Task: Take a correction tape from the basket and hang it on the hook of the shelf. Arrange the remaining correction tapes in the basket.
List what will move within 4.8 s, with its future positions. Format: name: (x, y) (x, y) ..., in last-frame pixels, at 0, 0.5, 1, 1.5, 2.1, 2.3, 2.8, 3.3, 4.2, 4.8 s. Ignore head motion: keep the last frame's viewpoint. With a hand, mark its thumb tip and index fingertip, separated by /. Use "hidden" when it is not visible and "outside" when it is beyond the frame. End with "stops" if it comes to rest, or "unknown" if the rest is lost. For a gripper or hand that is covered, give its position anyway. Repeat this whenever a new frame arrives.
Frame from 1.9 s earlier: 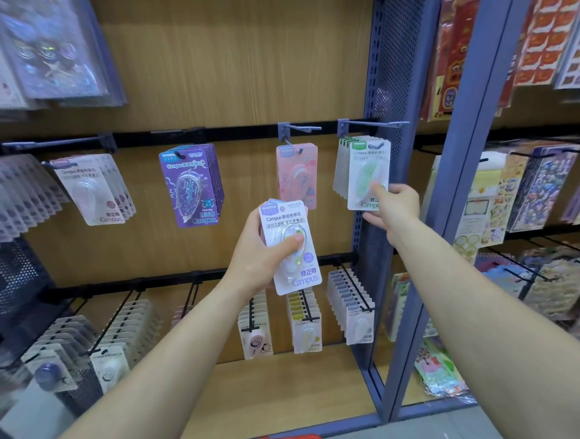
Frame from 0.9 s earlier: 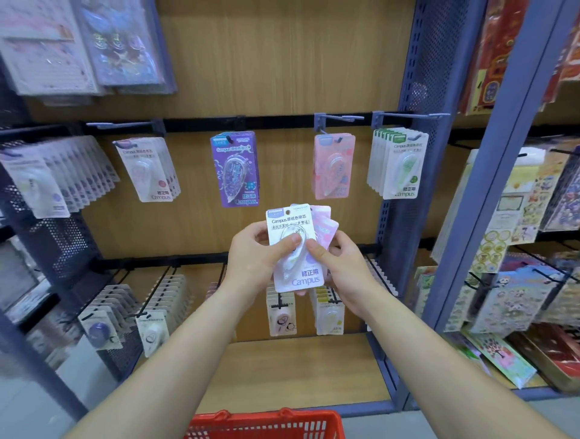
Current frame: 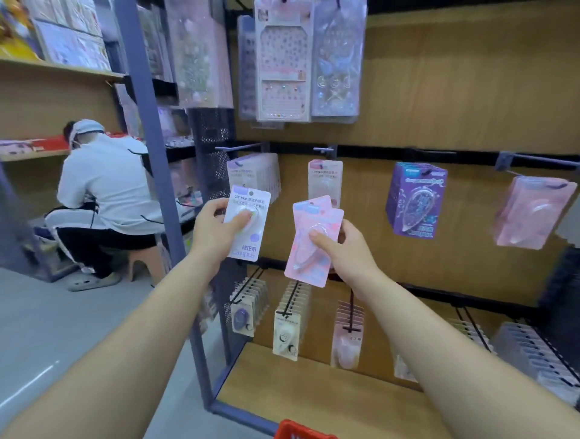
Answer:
white and lavender correction tape pack: (246, 224) (231, 188) (241, 190) stops
pink correction tape pack: (314, 247) (291, 238) (299, 245) (328, 269) (441, 262) (527, 238) (559, 217) (535, 214) hidden hidden
pink correction tape pack: (308, 210) (290, 204) (300, 212) (349, 260) (485, 278) (555, 284) outside (574, 248) (525, 221) (525, 221)
left hand: (250, 211)/(238, 202) (231, 177)/(226, 167) (241, 183)/(233, 185) (327, 281)/(315, 266) (441, 268)/(428, 254) (525, 246)/(508, 230) (559, 216)/(537, 204) (544, 219)/(517, 215) (472, 271)/(465, 266) outside
right hand: (314, 231)/(317, 220) (291, 223)/(294, 213) (303, 233)/(303, 225) (327, 263)/(336, 258) (496, 273)/(493, 270) (575, 276)/(571, 273) outside outside (529, 266)/(543, 269) outside

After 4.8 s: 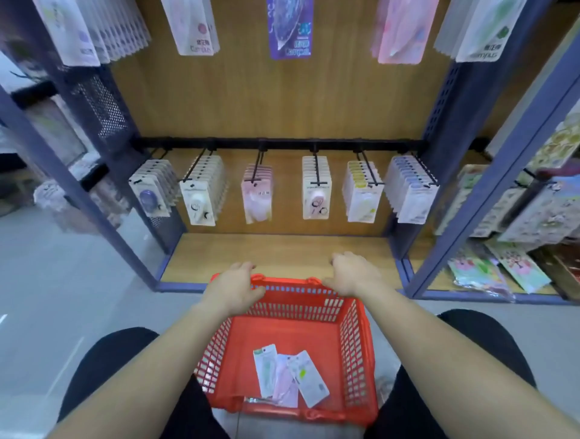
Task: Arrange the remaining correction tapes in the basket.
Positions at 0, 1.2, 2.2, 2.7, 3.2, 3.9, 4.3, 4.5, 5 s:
green and white correction tape pack: (266, 370) (269, 362) (270, 357) (265, 338) (267, 332) (265, 324) (265, 328) (258, 327) hidden
pink correction tape pack: (285, 380) (285, 380) (285, 380) (284, 359) (281, 351) (278, 342) (272, 335) (265, 337) (234, 328)
pink correction tape pack: (308, 378) (308, 380) (301, 367) (300, 338) (299, 334) (289, 337) (285, 337) (279, 337) (250, 337)
left hand: (265, 287)/(252, 266) (268, 367)/(260, 343) (277, 363)/(270, 349) (273, 341)/(268, 334) (284, 344)/(279, 335) (281, 339)/(273, 329) (281, 334)/(280, 329) (274, 332)/(269, 327) (255, 338)/(244, 326)
right hand: (320, 279)/(334, 264) (302, 376)/(308, 357) (299, 368)/(300, 355) (297, 340)/(294, 331) (296, 339)/(292, 328) (292, 330)/(287, 323) (281, 336)/(288, 329) (281, 335)/(286, 331) (269, 339)/(267, 333)

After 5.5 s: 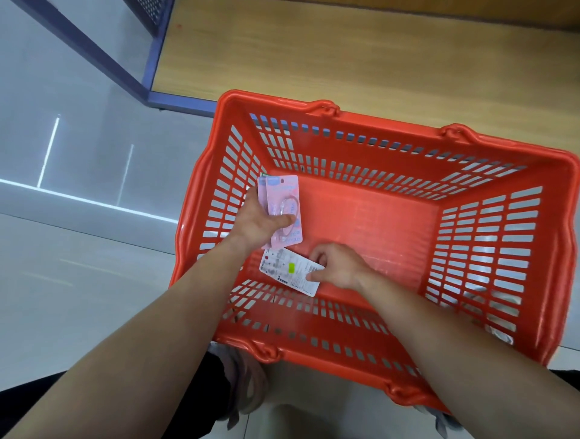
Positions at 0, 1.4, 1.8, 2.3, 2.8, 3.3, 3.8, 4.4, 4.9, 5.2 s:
pink correction tape pack: (263, 195) hidden hidden (296, 236) (394, 201) hidden hidden hidden hidden hidden
pink correction tape pack: (284, 211) (303, 212) (299, 214) (316, 205) hidden hidden hidden hidden hidden hidden
yellow and white correction tape pack: (292, 270) (330, 219) (328, 218) (368, 226) hidden hidden hidden hidden hidden hidden
left hand: (290, 216)/(270, 194) (323, 217)/(298, 203) (316, 222)/(292, 205) (338, 223)/(314, 183) (554, 97)/outside unknown
right hand: (307, 279)/(312, 268) (325, 230)/(338, 208) (318, 234)/(333, 215) (348, 223)/(349, 209) outside unknown

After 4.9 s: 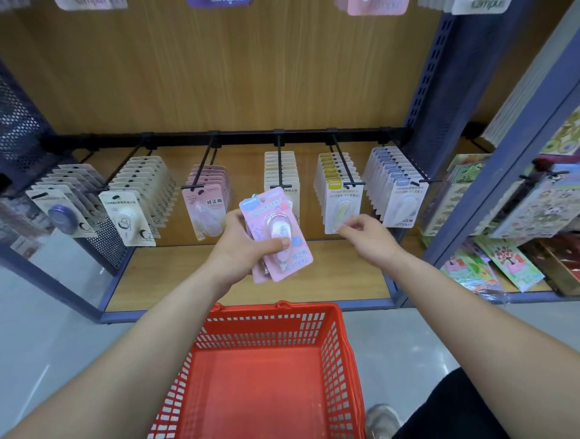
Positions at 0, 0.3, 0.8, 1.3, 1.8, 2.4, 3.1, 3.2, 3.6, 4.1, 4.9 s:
green and white correction tape pack: hidden hidden (350, 200) (304, 199) (358, 115) outside outside outside outside (484, 31) outside
pink correction tape pack: (259, 270) (320, 248) (338, 247) (307, 248) (353, 175) (458, 33) (465, 39) (460, 45) (407, 28) outside outside
pink correction tape pack: (276, 234) (305, 230) (312, 227) (263, 229) (290, 123) outside outside outside outside hidden hidden
left hand: (294, 242)/(266, 214) (317, 242)/(299, 214) (317, 239)/(315, 222) (269, 233)/(264, 215) (293, 129)/(271, 103) outside outside outside (412, 47)/(381, 38) outside outside
right hand: (336, 221)/(343, 227) (314, 222)/(315, 229) (337, 214)/(322, 206) (304, 222)/(301, 216) (352, 146)/(345, 138) outside outside outside (442, 1)/outside (487, 25)/(494, 7) outside

